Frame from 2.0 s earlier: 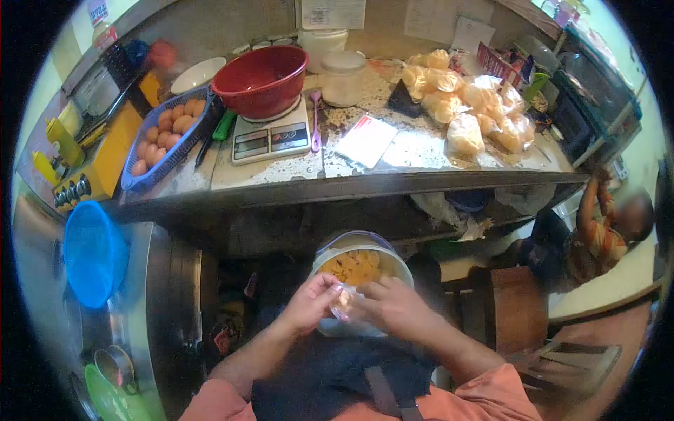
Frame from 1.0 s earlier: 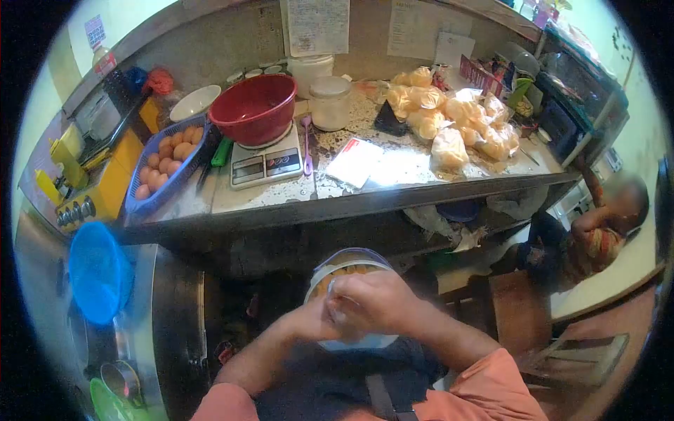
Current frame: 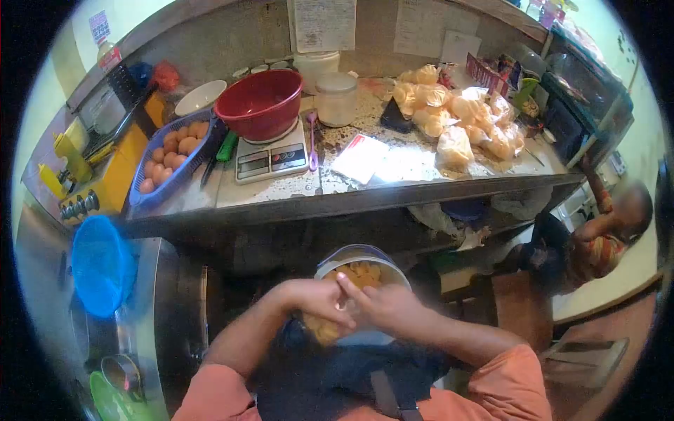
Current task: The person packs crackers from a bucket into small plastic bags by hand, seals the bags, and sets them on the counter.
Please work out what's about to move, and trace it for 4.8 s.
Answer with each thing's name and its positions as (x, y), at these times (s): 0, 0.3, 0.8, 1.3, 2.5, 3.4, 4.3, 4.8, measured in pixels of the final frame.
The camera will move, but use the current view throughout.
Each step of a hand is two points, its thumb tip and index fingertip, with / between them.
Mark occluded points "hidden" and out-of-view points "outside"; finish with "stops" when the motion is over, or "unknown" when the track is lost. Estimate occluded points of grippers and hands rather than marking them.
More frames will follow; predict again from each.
clear bag full of crackers: (326, 324) (352, 275) (334, 258) (342, 269) (360, 299) (363, 311) stops
left hand: (350, 327)/(351, 312) (312, 300)/(323, 273) (369, 290)/(371, 266) (366, 305)/(384, 298) (362, 292)/(358, 287) (356, 284)/(355, 279) (356, 287)/(356, 281) (357, 281)/(355, 275)
right hand: (366, 309)/(346, 282) (382, 284)/(383, 274) (360, 284)/(357, 274) (352, 312)/(343, 316) (372, 299)/(374, 292) (364, 279)/(366, 282) (359, 295)/(360, 287) (368, 280)/(363, 275)

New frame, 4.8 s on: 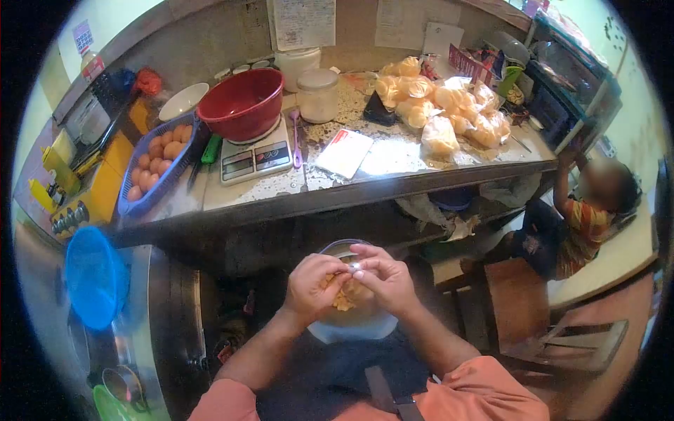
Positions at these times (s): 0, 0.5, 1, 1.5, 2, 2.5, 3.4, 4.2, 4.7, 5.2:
clear bag full of crackers: (358, 302) (359, 311) (361, 316) (406, 133) (401, 127) stops
left hand: (347, 276)/(344, 270) (351, 283)/(346, 280) (323, 270)/(314, 268) (327, 262)/(319, 229) (326, 169)/(332, 154) (337, 161)/(336, 155) stops
right hand: (358, 275)/(352, 270) (357, 274)/(356, 267) (344, 292)/(347, 286) (405, 109)/(419, 92) (343, 175)/(348, 162) (359, 158)/(362, 154) (348, 160)/(350, 157) stops

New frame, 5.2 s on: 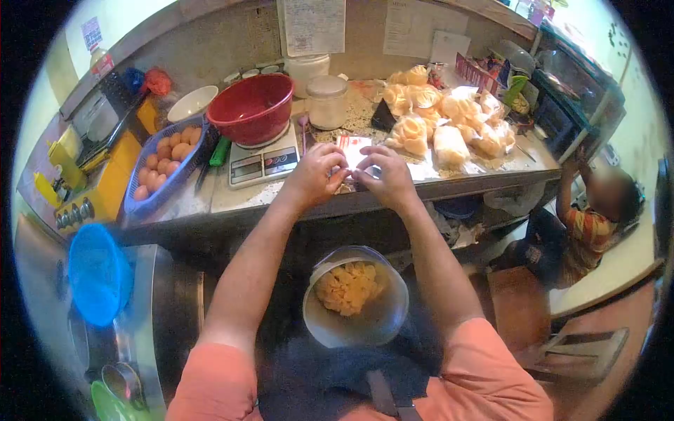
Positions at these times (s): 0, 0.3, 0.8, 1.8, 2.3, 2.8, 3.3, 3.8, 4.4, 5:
left hand: (344, 172)/(343, 165) (344, 174)/(342, 165) (346, 172)/(341, 169) (339, 169)/(337, 165) (338, 166)/(333, 162) (331, 169)/(332, 162) (346, 171)/(343, 166) stops
right hand: (358, 171)/(360, 167) (357, 174)/(361, 170) (357, 175)/(359, 170) (356, 175)/(355, 164) (376, 162)/(372, 163) (361, 182)/(366, 177) (367, 175)/(369, 172) (363, 168)/(368, 170) (364, 176)/(369, 173) (359, 167)/(361, 164)

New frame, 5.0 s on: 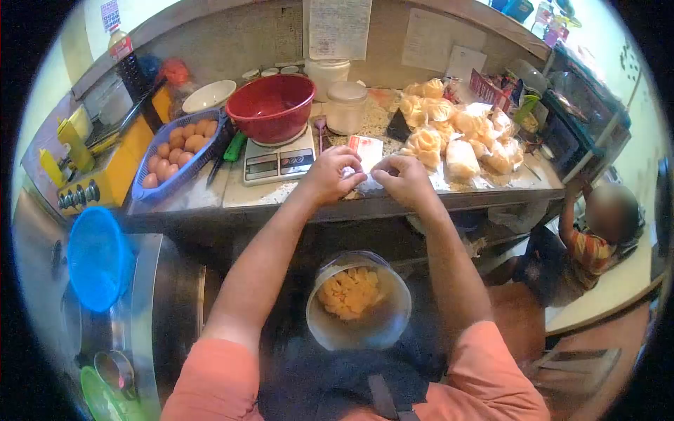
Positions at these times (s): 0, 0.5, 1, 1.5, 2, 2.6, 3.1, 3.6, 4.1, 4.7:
small clear plastic bag: (368, 183) (363, 179) (371, 176) (433, 194) (412, 249) (404, 297) (385, 265) (399, 281) (377, 320) (433, 273)
left hand: (364, 177)/(356, 171) (363, 169)/(360, 161) (359, 171)/(356, 165) (361, 172)/(360, 160) (393, 285)/(387, 214) (393, 301)/(399, 256) (357, 264)/(352, 262) (376, 290)/(377, 267) (348, 309)/(345, 308) (339, 321)/(336, 320)
right hand: (376, 174)/(377, 171) (371, 171)/(373, 168) (391, 158)/(392, 157) (464, 175)/(461, 153) (433, 269)/(423, 219) (403, 279)/(399, 245) (413, 265)/(410, 231) (397, 265)/(400, 241) (384, 302)/(391, 280) (451, 264)/(458, 234)

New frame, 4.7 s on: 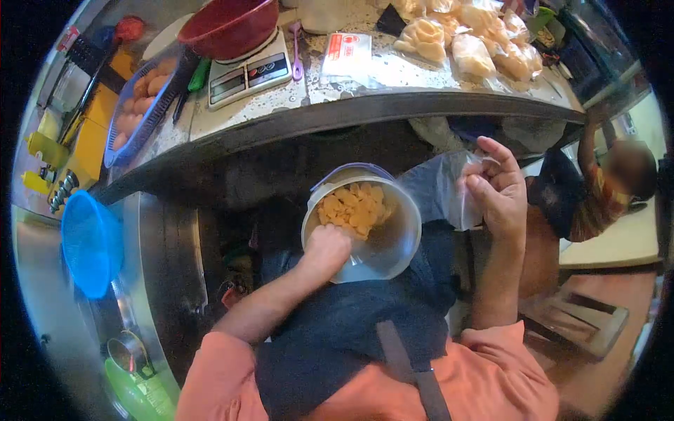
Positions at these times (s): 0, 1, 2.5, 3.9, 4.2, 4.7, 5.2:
red-and-white packet of plastic bags: (348, 56) (348, 52) (364, 59) stops
small clear plastic bag: (448, 189) (477, 76) (370, 79) stops
small clear plastic bag: (353, 258) (340, 249) hidden (350, 245) (344, 258) (334, 257) (342, 230)
left hand: (340, 248)/(337, 248) (331, 57)/(326, 56) (339, 214)/(348, 197) (339, 247)/(347, 249) (330, 257)/(337, 260) (334, 260)/(338, 251) (346, 240)/(343, 215)
right hand: (470, 179)/(477, 141) (513, 61)/(498, 44) (316, 240)/(315, 220) (365, 259)/(366, 247) (356, 257)/(358, 237) (342, 237)/(345, 233) (382, 214)/(374, 219)

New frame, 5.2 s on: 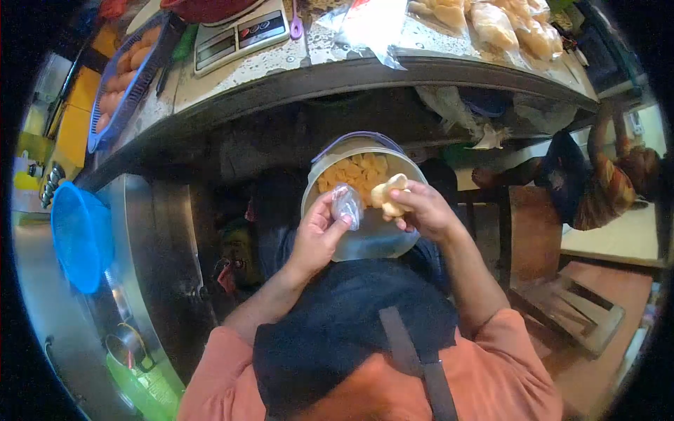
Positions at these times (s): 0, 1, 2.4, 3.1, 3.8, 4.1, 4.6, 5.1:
small clear plastic bag: (347, 207) (354, 214) (332, 232) (353, 207) (350, 211) stops
left hand: (351, 218)/(347, 190) (349, 208)/(351, 198) (339, 245)/(337, 235) (340, 200)/(345, 189) (340, 204)/(342, 195) (335, 203)/(341, 192) (346, 211)/(344, 194) (346, 207)/(345, 197)
right hand: (391, 190)/(381, 195) (376, 216)/(373, 197) (342, 216)/(345, 211) (377, 190)/(366, 192) (377, 199)/(368, 195) (380, 187)/(367, 184) (369, 199)/(359, 193) (380, 185)/(374, 182)

